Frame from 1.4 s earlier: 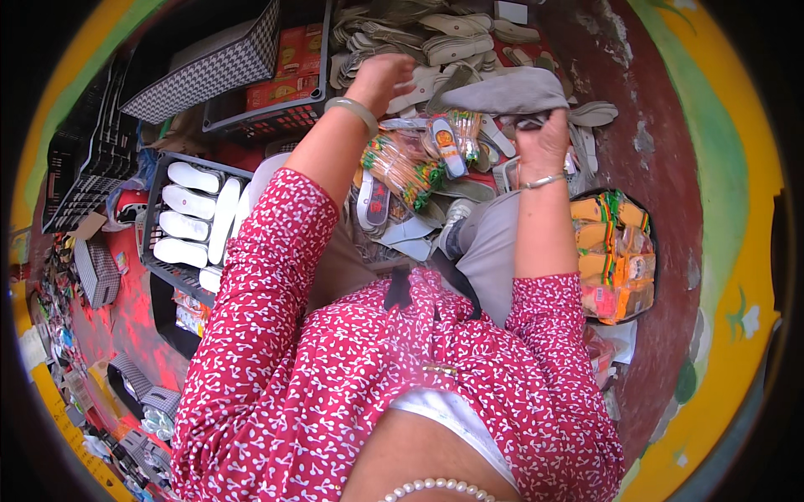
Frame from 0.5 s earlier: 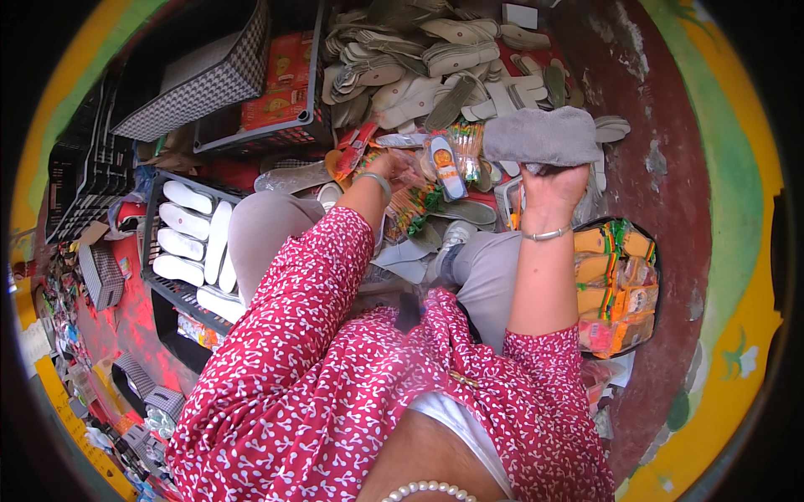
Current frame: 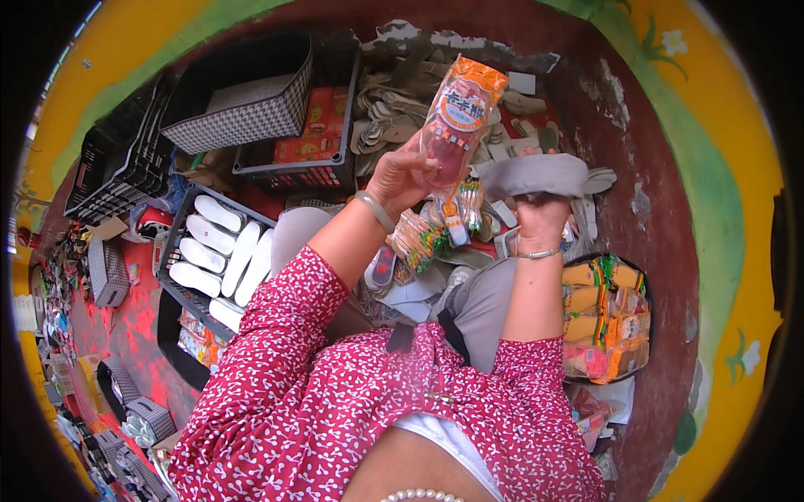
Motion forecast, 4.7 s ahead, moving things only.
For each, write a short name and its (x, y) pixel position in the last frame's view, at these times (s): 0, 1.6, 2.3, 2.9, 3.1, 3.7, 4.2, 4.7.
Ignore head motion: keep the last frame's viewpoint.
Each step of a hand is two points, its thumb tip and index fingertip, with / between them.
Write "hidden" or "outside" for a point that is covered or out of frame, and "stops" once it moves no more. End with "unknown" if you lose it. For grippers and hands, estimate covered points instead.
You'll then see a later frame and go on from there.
gray cloth: (535, 177) (411, 199) (523, 175) (528, 192) (497, 205) (494, 182) (539, 181) (502, 184)
orange-edged clear packet of red insoles: (457, 125) (432, 143) (443, 198) (438, 218) (433, 229) (441, 233) (433, 193) (451, 204)
left hand: (432, 163)/(456, 122) (408, 124)/(443, 126) (446, 166)/(461, 145) (453, 199)/(469, 182) (463, 211)/(476, 200) (469, 210)/(478, 206) (444, 173)/(454, 165) (466, 193)/(471, 182)
right hand: (569, 170)/(548, 154) (401, 220)/(390, 184) (534, 169)/(536, 164) (541, 182)/(508, 163) (493, 194)/(484, 175) (492, 177)/(498, 168) (557, 174)/(547, 164) (511, 167)/(506, 151)

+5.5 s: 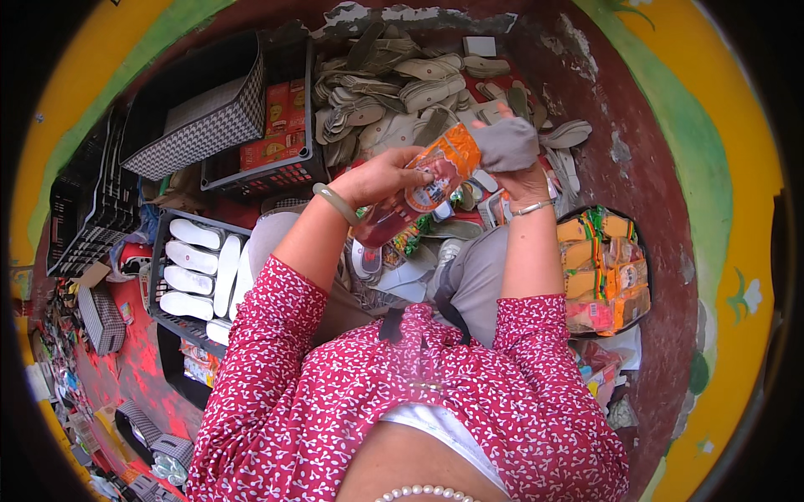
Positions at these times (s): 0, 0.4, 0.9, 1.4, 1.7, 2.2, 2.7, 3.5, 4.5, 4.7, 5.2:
gray cloth: (506, 144) (464, 154) (447, 144) (387, 198) (427, 157) (465, 148) (496, 163) (481, 164) (427, 157) (431, 124) (427, 154)
orange-edged clear packet of red insoles: (420, 187) (415, 210) (423, 174) (378, 137) (422, 180) (438, 168) (401, 150) (414, 159) (398, 215) (413, 210) (403, 220)
left hand: (433, 174)/(438, 163) (439, 187)/(444, 181) (412, 133)/(431, 137) (360, 116)/(385, 111) (417, 139)/(442, 141) (429, 148)/(438, 150) (403, 131)/(410, 123) (422, 158)/(429, 143) (422, 157)/(442, 143) (439, 162)/(446, 141) (440, 195)/(447, 185)
right hand: (517, 136)/(497, 110) (456, 143)/(457, 130) (444, 142)/(450, 111) (382, 201)/(378, 151) (423, 143)/(448, 108) (437, 140)/(442, 122) (514, 132)/(506, 129) (494, 147)/(503, 134) (461, 96)/(468, 67) (432, 143)/(450, 122) (415, 163)/(443, 125)

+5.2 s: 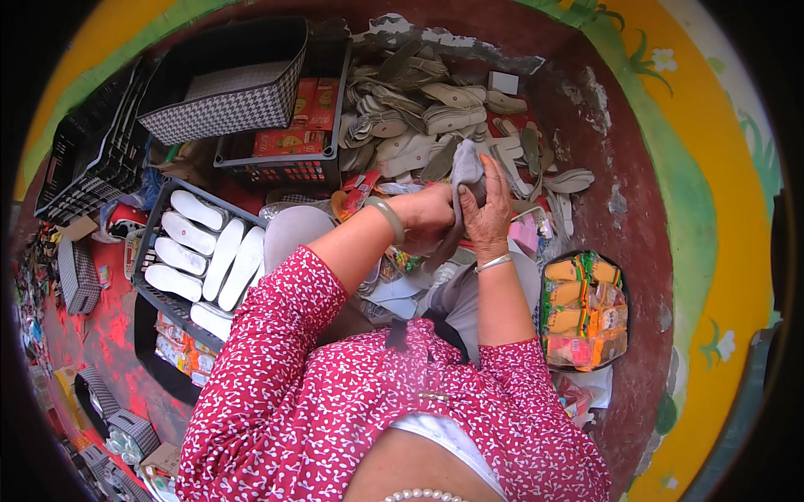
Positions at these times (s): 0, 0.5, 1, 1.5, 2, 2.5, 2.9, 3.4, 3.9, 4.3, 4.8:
gray cloth: (465, 182) (466, 209) (482, 208) (528, 214) (504, 173) (486, 186) (431, 163) (430, 154) (478, 213) (458, 200) (457, 202)
orange-edged clear packet of red insoles: (425, 238) (422, 243) (434, 241) (465, 198) (451, 163) (418, 142) (416, 133) (390, 120) (415, 115) (420, 125) (445, 134)
left hand: (464, 221)/(470, 213) (467, 233)/(473, 225) (463, 237)/(473, 230) (457, 218)/(465, 208) (455, 154)/(464, 153) (408, 124)/(428, 128) (410, 135)/(438, 146) (381, 119)/(416, 116) (399, 106)/(430, 102) (421, 117)/(434, 109) (462, 162)/(463, 146)
right hand: (453, 188)/(483, 158) (478, 184)/(485, 194) (504, 177)/(507, 197) (573, 194)/(554, 186) (530, 168)/(522, 148) (514, 176)/(510, 156) (428, 196)/(423, 173) (433, 191)/(426, 165) (513, 171)/(494, 154) (480, 182)/(469, 153) (467, 183)/(468, 174)

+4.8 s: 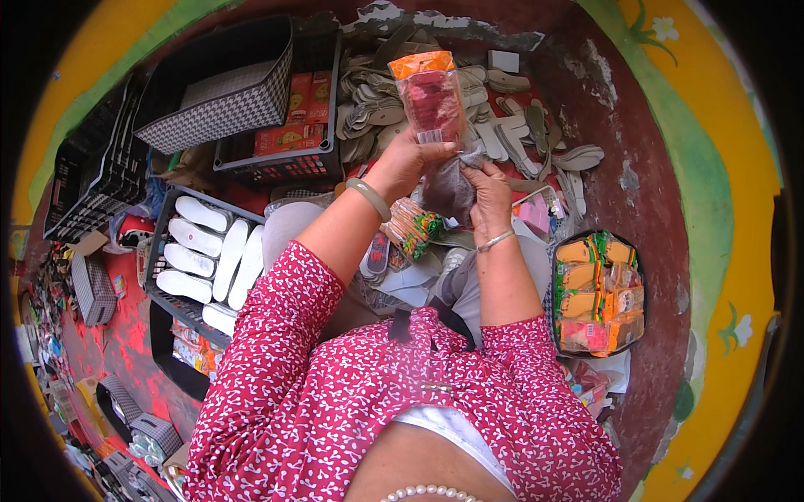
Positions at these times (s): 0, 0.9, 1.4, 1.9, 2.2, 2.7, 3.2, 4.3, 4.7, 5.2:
gray cloth: (452, 186) (460, 191) (472, 189) (491, 187) (464, 184) (488, 184) (483, 188) (490, 164) (491, 168) (508, 163)
orange-edged clear packet of red insoles: (431, 115) (448, 131) (462, 148) (391, 108) (403, 105) (461, 146) (431, 190) (443, 177) (454, 189) (445, 180)
left hand: (450, 143)/(452, 127) (453, 164)/(456, 141) (456, 149)/(459, 141) (380, 96)/(384, 92) (390, 100)/(392, 91) (436, 127)/(414, 91) (454, 181)/(446, 178) (453, 135)/(461, 141) (464, 152)/(468, 162) (455, 143)/(460, 146)
right hand: (461, 165)/(461, 155) (468, 164)/(464, 152) (479, 163)/(480, 156) (525, 154)/(515, 149) (500, 153)/(479, 144) (486, 165)/(489, 156) (474, 187)/(473, 177) (492, 164)/(485, 136) (480, 159)/(487, 145) (537, 158)/(507, 137)

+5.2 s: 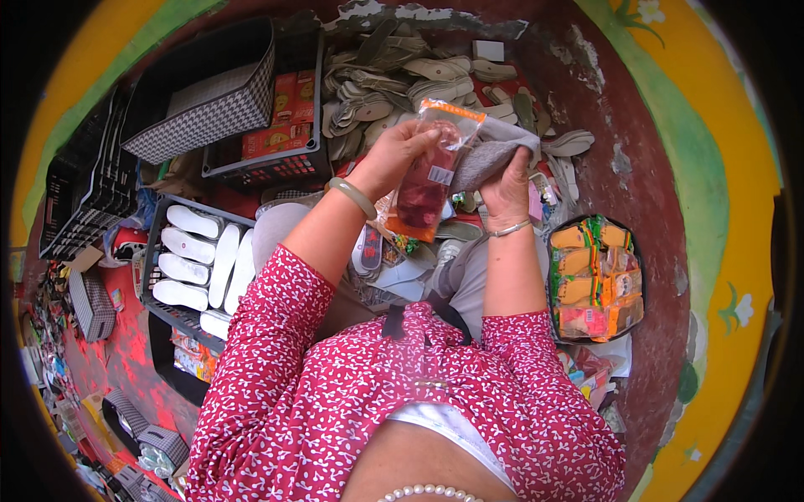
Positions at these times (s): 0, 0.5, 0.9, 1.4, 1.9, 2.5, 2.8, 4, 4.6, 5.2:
gray cloth: (495, 151) (486, 152) (505, 162) (463, 163) (481, 158) (475, 157) (480, 158) (481, 154) (447, 157) (427, 193)
orange-edged clear packet of red insoles: (431, 172) (439, 195) (433, 193) (416, 204) (423, 200) (433, 180) (439, 187) (440, 185) (423, 164) (380, 122)
left hand: (439, 133)/(445, 137) (459, 164)/(461, 163) (451, 166)/(455, 160) (441, 183)/(441, 177) (450, 176)/(448, 174) (446, 149)/(454, 152) (461, 180)/(462, 158) (454, 162)/(463, 156) (434, 133)/(442, 125) (368, 91)/(372, 82)
right hand: (524, 144)/(493, 125) (480, 142)/(481, 140) (519, 139)/(507, 140) (451, 165)/(453, 156) (479, 145)/(478, 141) (469, 151)/(468, 139) (472, 148)/(478, 138) (475, 147)/(474, 136) (440, 163)/(438, 150) (427, 181)/(422, 167)

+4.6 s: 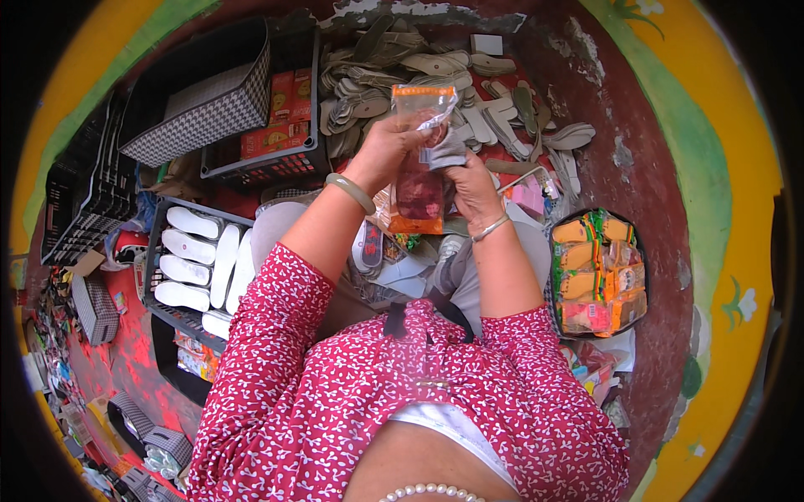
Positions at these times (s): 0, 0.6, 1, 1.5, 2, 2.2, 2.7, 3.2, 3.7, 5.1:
gray cloth: (445, 153) (426, 190) (452, 177) (426, 186) (433, 188) (455, 190) (442, 184) (454, 188) hidden (434, 147)
orange-edged clear packet of red insoles: (421, 161) (376, 119) (394, 115) (400, 111) (388, 106) (325, 88) (405, 119) (336, 92) (445, 167) (594, 306)
left hand: (430, 129)/(439, 120) (363, 88)/(367, 79) (391, 103)/(386, 90) (402, 111)/(402, 96) (385, 101)/(381, 87) (315, 81)/(308, 71) (409, 116)/(414, 104) (330, 82)/(327, 74) (447, 172)/(462, 151) (415, 126)/(427, 129)
right hand: (438, 159)/(436, 145) (425, 177)/(420, 164) (460, 156)/(454, 142) (437, 161)/(439, 142) (435, 161)/(436, 146) (477, 153)/(475, 146) (439, 160)/(439, 152) (460, 159)/(457, 152) (478, 138)/(460, 132) (592, 298)/(590, 299)

